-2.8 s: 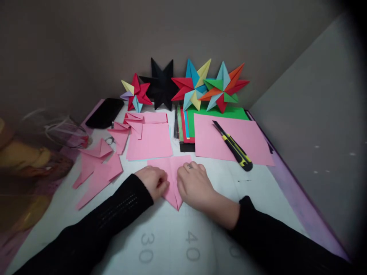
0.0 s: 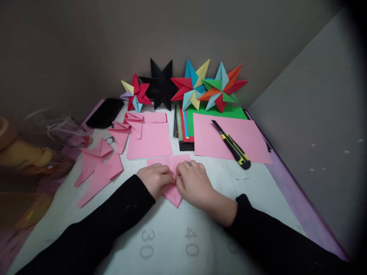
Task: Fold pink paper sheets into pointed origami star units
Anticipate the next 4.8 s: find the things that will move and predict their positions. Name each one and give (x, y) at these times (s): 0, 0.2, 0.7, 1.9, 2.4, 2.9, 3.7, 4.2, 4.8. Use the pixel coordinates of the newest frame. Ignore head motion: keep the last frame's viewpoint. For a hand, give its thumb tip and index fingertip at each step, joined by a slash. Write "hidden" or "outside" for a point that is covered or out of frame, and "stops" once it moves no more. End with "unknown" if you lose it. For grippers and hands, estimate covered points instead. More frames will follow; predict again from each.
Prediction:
left hand: (173, 179)/(175, 183) (172, 182)/(175, 185) (173, 182)/(173, 185) (169, 204)/(178, 201) (165, 205)/(182, 208) (167, 199)/(175, 198) (174, 197)/(178, 182) (174, 196)/(172, 172) (168, 180)/(170, 168)
right hand: (179, 175)/(179, 176) (179, 174)/(179, 174) (184, 203)/(173, 194) (181, 201)/(174, 196) (183, 201)/(176, 197) (184, 200)/(173, 194) (180, 198)/(172, 179) (180, 194)/(176, 173) (179, 179)/(177, 176)

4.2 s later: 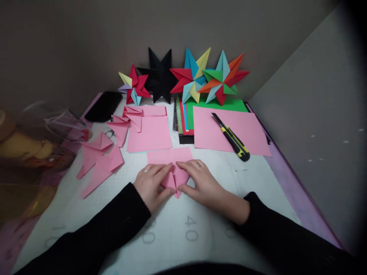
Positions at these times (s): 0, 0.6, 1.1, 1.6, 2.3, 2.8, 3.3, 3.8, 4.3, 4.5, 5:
left hand: (173, 187)/(172, 164) (168, 172)/(170, 160) (167, 173)/(168, 168) (170, 172)/(168, 171) (171, 171)/(167, 170) (170, 172)/(166, 167) (173, 172)/(166, 166) stops
right hand: (179, 184)/(176, 164) (178, 171)/(177, 168) (178, 170)/(176, 167) (178, 170)/(176, 167) (178, 170)/(177, 166) (172, 193)/(171, 182) (171, 225)/(172, 191) (176, 227)/(176, 203) (187, 188)/(187, 177) (194, 175)/(194, 166) (180, 223)/(175, 201)

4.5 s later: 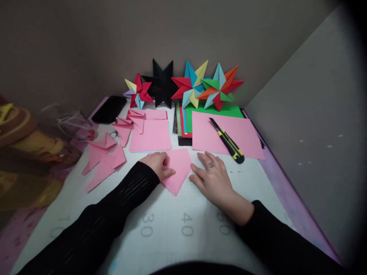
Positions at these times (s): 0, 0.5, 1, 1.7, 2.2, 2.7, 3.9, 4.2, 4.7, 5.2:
left hand: (173, 172)/(165, 166) (174, 171)/(166, 165) (178, 243)/(182, 195) (147, 189)/(147, 166) (177, 207)/(174, 188) (162, 175)/(163, 171) (155, 168)/(156, 168) (154, 168)/(155, 168) (153, 169)/(155, 168) (158, 167)/(154, 172)
right hand: (192, 175)/(192, 167) (177, 218)/(173, 198) (178, 210)/(180, 205) (179, 208)/(174, 199) (181, 205)/(173, 192) (180, 200)/(172, 183) unknown

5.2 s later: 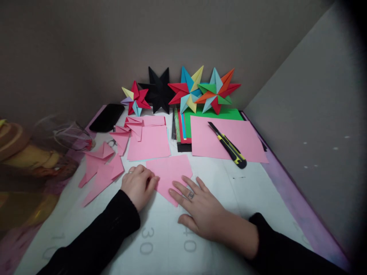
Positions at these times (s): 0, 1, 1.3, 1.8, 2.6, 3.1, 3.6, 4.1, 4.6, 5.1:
pink paper sheet with pointed end: (170, 176) (171, 175) (171, 174) (171, 176) (171, 175) (170, 174) (171, 176) (171, 176) (193, 160) (174, 159)
left hand: (157, 176)/(153, 181) (178, 221)/(179, 197) (178, 238)/(178, 204) (158, 202)/(152, 184) (175, 219)/(177, 187) (176, 228)/(185, 199) (175, 230)/(177, 190) (163, 212)/(156, 182) (163, 201)/(144, 169) (172, 172)/(167, 175)

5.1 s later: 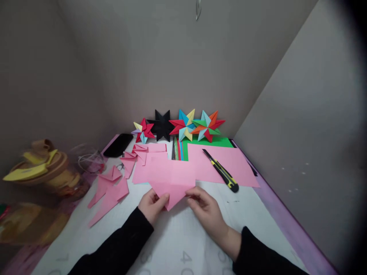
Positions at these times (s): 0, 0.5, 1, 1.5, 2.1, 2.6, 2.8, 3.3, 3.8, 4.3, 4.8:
pink paper sheet with pointed end: (173, 182) (179, 183) (181, 221) (181, 214) (181, 211) (178, 206) (176, 204) (179, 203) (179, 203) (176, 215) (159, 202)
left hand: (171, 193)/(167, 196) (172, 198)/(169, 203) (152, 220)/(163, 220) (156, 224)/(157, 225) (157, 226)/(159, 226) (155, 216)/(152, 222) (157, 218)/(162, 204) (173, 259)/(174, 218) (173, 258)/(175, 217) (170, 258)/(171, 223) (145, 205)/(145, 202)
right hand: (189, 200)/(186, 195) (192, 197)/(197, 190) (192, 219)/(179, 218) (194, 212)/(181, 210) (193, 216)/(187, 216) (190, 203)/(197, 214) (188, 201)/(195, 212) (186, 196)/(192, 206) (187, 196)/(184, 189) (173, 202)/(169, 200) (170, 199)/(172, 204)

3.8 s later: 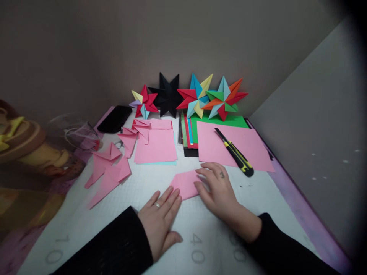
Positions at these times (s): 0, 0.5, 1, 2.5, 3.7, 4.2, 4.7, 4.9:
pink paper sheet with pointed end: (188, 186) (185, 197) (168, 187) (159, 199) (183, 172) (169, 219) (186, 188) (193, 191)
left hand: (181, 238)/(182, 199) (178, 238)/(179, 205) (151, 189)/(150, 186) (150, 199)/(155, 201) (154, 191)/(153, 201) (162, 196)/(157, 209) (164, 204)/(162, 214) (159, 197)/(160, 200)
right hand: (198, 180)/(196, 173) (180, 185)/(177, 182) (183, 185)/(185, 191) (175, 195)/(171, 198) (195, 162)/(197, 168) (167, 197)/(172, 200) (193, 162)/(201, 169) (192, 165)/(200, 170)

